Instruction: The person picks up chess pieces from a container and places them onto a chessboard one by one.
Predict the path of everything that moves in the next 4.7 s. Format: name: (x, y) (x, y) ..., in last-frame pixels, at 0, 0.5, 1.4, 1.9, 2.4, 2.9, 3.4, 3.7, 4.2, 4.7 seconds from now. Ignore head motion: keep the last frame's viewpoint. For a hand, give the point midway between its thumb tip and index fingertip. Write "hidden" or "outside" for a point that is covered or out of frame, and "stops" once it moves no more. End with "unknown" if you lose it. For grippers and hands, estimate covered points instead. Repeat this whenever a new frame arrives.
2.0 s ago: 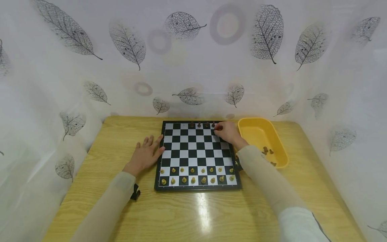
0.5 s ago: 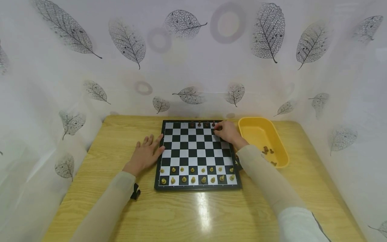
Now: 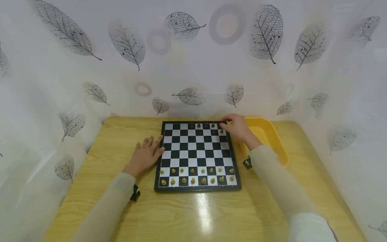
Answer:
dark brown chess bishop: hidden hidden hidden hidden hidden (246, 142) (247, 140) (248, 138) (249, 132) (239, 126)
right hand: (222, 123) (242, 123) (244, 141) (244, 143) (244, 145) (246, 144) (246, 141) (247, 140) (248, 133) (238, 126)

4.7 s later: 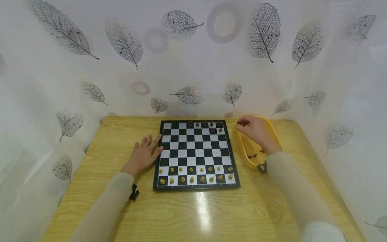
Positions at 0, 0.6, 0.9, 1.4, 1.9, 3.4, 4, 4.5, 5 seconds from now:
dark brown chess bishop: (238, 124) (214, 118) (201, 117) (188, 118) (183, 120) (182, 125) stops
right hand: (237, 125) (214, 117) (201, 117) (187, 116) (182, 118) (181, 124) (181, 124) (181, 124) (181, 121)

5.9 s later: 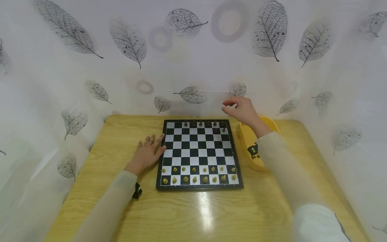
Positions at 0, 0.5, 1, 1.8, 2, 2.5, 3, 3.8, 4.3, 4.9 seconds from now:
dark brown chess pawn: (258, 156) (258, 156) (258, 156) (258, 156) (258, 156) (258, 156) (257, 155) (257, 145) (253, 138) (232, 128)
right hand: (223, 107) (246, 118) (260, 138) (261, 153) (260, 155) (257, 156) (257, 155) (257, 146) (253, 140) (232, 129)

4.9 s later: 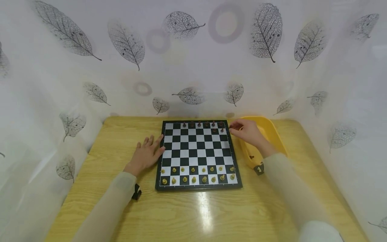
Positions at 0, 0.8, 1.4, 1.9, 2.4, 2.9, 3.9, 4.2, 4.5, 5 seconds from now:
dark brown chess pawn: (230, 128) (213, 126) (208, 127) (207, 128) stops
right hand: (230, 129) (213, 126) (208, 127) (207, 129) (206, 130) (207, 130) (215, 123) (233, 120) (249, 124) (261, 134)

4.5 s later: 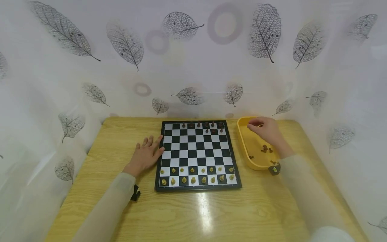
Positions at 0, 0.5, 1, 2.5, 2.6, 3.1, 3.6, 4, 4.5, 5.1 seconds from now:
dark brown chess knight: (265, 147) (265, 147) hidden (258, 143) (257, 142) (257, 135) (242, 126) (225, 122) (207, 118) (188, 116)
right hand: (248, 125) (260, 134) (261, 141) (257, 144) (256, 143) (257, 134) (241, 125) (225, 122) (206, 119) (188, 116)

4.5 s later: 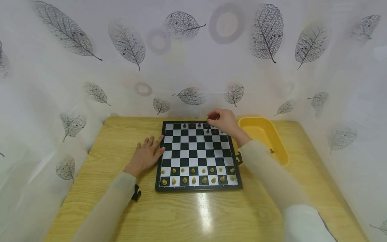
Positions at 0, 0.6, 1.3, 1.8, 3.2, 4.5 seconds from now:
dark brown chess knight: (208, 118) (189, 116) (177, 120) (176, 123) stops
right hand: (207, 119) (189, 116) (176, 120) (176, 122) (176, 124) (245, 114)

